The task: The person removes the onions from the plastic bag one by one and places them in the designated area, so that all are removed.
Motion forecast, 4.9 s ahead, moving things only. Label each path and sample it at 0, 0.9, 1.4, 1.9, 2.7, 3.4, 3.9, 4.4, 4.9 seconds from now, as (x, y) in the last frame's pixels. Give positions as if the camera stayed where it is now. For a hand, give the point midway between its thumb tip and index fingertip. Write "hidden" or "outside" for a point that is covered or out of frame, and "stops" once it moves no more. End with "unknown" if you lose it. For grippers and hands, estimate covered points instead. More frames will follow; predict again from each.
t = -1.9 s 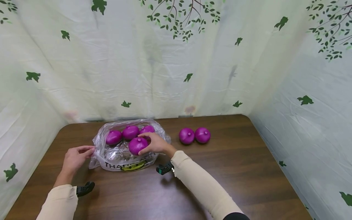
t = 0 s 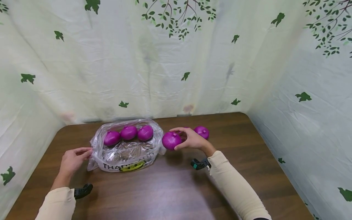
purple onion: (172, 141) (197, 136) (206, 134) (212, 132) (218, 132) stops
right hand: (167, 140) (191, 135) (201, 133) (207, 132) (213, 132) (213, 133) (213, 133) (214, 129) (207, 122)

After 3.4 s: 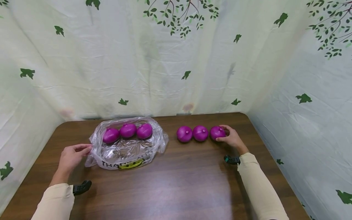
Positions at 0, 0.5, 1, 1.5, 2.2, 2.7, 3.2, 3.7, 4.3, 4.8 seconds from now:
right hand: (213, 132) (213, 132) (214, 129) (207, 121) (184, 120) (170, 122) (159, 124) (149, 126) (139, 130) (137, 129)

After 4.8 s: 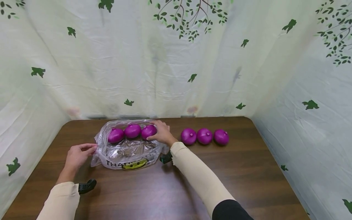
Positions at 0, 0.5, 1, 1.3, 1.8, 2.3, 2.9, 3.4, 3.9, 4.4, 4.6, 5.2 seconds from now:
purple onion: (149, 132) (148, 132) (148, 132) (147, 131) (149, 130) (152, 132) (156, 135) (161, 139) (168, 143) (175, 146) (178, 147) (184, 151)
right hand: (142, 130) (141, 132) (141, 132) (141, 131) (143, 130) (146, 131) (150, 133) (157, 138) (164, 143) (170, 146) (173, 147) (180, 151)

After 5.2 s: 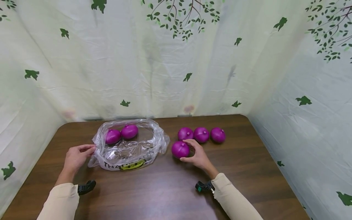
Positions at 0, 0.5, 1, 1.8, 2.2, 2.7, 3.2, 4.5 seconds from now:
right hand: (176, 150) (180, 152) (182, 151) (183, 151) (183, 151) (185, 148) (180, 140) (143, 134)

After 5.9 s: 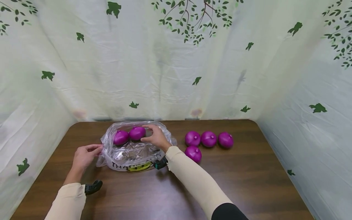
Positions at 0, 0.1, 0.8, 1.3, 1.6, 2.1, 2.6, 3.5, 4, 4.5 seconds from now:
purple onion: (137, 133) (137, 133) (137, 133) (136, 135) (136, 135) (138, 135) (139, 137) (148, 136) (158, 136) (166, 138)
right hand: (136, 133) (136, 133) (132, 134) (130, 135) (130, 135) (132, 135) (133, 137) (142, 136) (152, 135) (160, 137)

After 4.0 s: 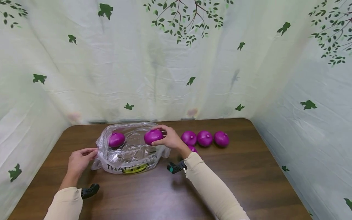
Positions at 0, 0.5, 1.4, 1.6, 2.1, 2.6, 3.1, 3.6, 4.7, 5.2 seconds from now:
purple onion: (153, 137) (161, 138) (176, 139) (180, 139) (187, 140) (196, 141) (202, 145) (205, 149) (206, 152) (207, 152)
right hand: (147, 136) (156, 137) (171, 138) (175, 139) (181, 140) (191, 141) (197, 145) (201, 149) (202, 152) (202, 151)

